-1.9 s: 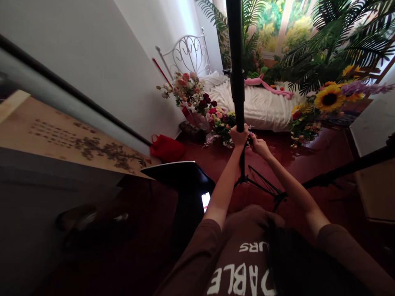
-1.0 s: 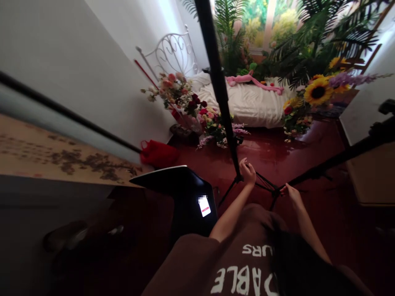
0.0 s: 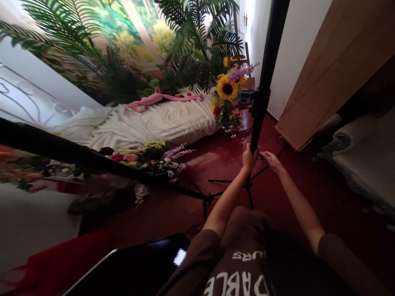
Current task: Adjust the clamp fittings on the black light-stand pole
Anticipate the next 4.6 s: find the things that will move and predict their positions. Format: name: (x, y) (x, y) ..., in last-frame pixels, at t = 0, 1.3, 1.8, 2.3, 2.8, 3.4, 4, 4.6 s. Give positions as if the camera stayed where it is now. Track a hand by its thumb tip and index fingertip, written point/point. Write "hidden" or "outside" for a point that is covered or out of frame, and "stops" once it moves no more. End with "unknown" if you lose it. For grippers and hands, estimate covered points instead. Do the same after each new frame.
black light stand: (257, 125) (256, 127) (257, 126) (256, 129) (256, 133) (255, 138) (255, 138) (256, 141)
left hand: (258, 147)/(254, 147) (259, 147)/(254, 146) (259, 147)/(255, 147) (259, 150)/(253, 143) (258, 150)/(253, 143) (259, 148)/(256, 147) (260, 149)/(255, 147) (222, 182)/(222, 182)
right hand: (260, 152)/(261, 156) (262, 142)/(271, 127) (252, 88)/(257, 82) (247, 127)/(253, 123) (250, 145)/(254, 135) (262, 156)/(262, 150) (260, 151)/(259, 149) (246, 179)/(244, 179)

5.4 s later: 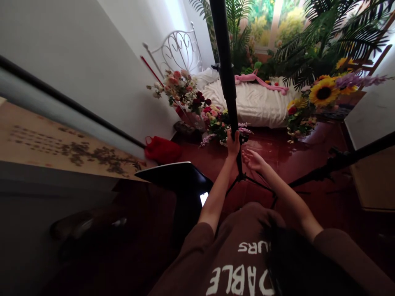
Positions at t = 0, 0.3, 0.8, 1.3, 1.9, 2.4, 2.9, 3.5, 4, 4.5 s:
right hand: (247, 151)/(244, 152) (246, 136)/(250, 142) (245, 137)/(252, 139) (239, 129)/(243, 121) (226, 117)/(231, 105) (230, 131)/(235, 120) (242, 139)/(246, 133) (243, 136)/(249, 140) (244, 134)/(247, 145) (243, 158)/(243, 166)

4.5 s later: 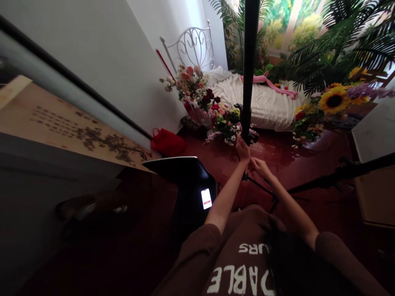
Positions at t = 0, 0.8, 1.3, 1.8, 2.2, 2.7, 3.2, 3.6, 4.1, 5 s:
black light stand: (346, 173) (346, 173) (351, 168) (351, 167) (355, 167) (369, 160) (360, 161) (358, 162) (357, 163) (355, 170)
left hand: (241, 136)/(246, 133) (314, 177)/(313, 172) (336, 182)/(335, 177) (335, 182)/(335, 176) (331, 181)/(331, 176) (333, 182)/(332, 177) (332, 181)/(331, 177) (332, 182)/(331, 177) (332, 181)/(331, 177) (247, 157)/(245, 159)
right hand: (250, 158)/(249, 166) (325, 194)/(317, 195) (339, 187)/(336, 188) (351, 190)/(344, 193) (339, 172)/(340, 171) (378, 168)/(378, 161) (336, 194)/(341, 186) (343, 184)/(333, 191) (337, 182)/(341, 196) (308, 178)/(305, 177)

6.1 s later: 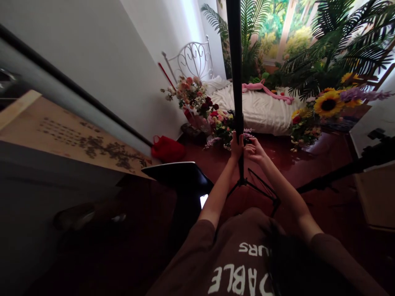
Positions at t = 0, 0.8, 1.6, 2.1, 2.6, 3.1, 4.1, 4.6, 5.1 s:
black light stand: (349, 169) (349, 169) (349, 169) (349, 169) (349, 169) (349, 169) (349, 169) (355, 163) (350, 164)
left hand: (242, 134)/(240, 133) (242, 133)/(241, 132) (241, 135)/(242, 135) (241, 134)/(242, 136) (241, 136)/(242, 136) (241, 135)/(242, 135) (253, 170)/(251, 169) (325, 181)/(326, 173) (330, 181)/(328, 179)
right hand: (248, 137)/(255, 146) (235, 133)/(239, 130) (235, 105)/(236, 100) (248, 148)/(247, 146) (248, 147)/(250, 140) (248, 139)/(250, 147) (284, 182)/(282, 186) (344, 189)/(329, 192) (335, 189)/(335, 190)

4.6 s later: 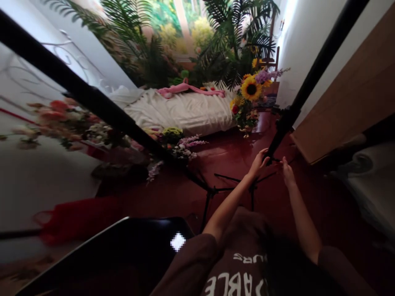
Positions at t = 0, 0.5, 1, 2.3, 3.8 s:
black light stand: (280, 134) (279, 135) (280, 135) (278, 144) (275, 148)
right hand: (283, 157)/(276, 164) (277, 160)/(279, 160) (279, 163)/(276, 165) (272, 149)/(276, 138) (279, 163)/(281, 163)

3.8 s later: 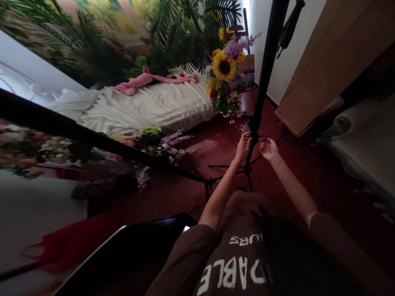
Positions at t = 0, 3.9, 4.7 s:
black light stand: (133, 154) (110, 150) (117, 150)
right hand: (264, 139)/(266, 139) (159, 156)/(169, 154) (193, 150)/(192, 162)

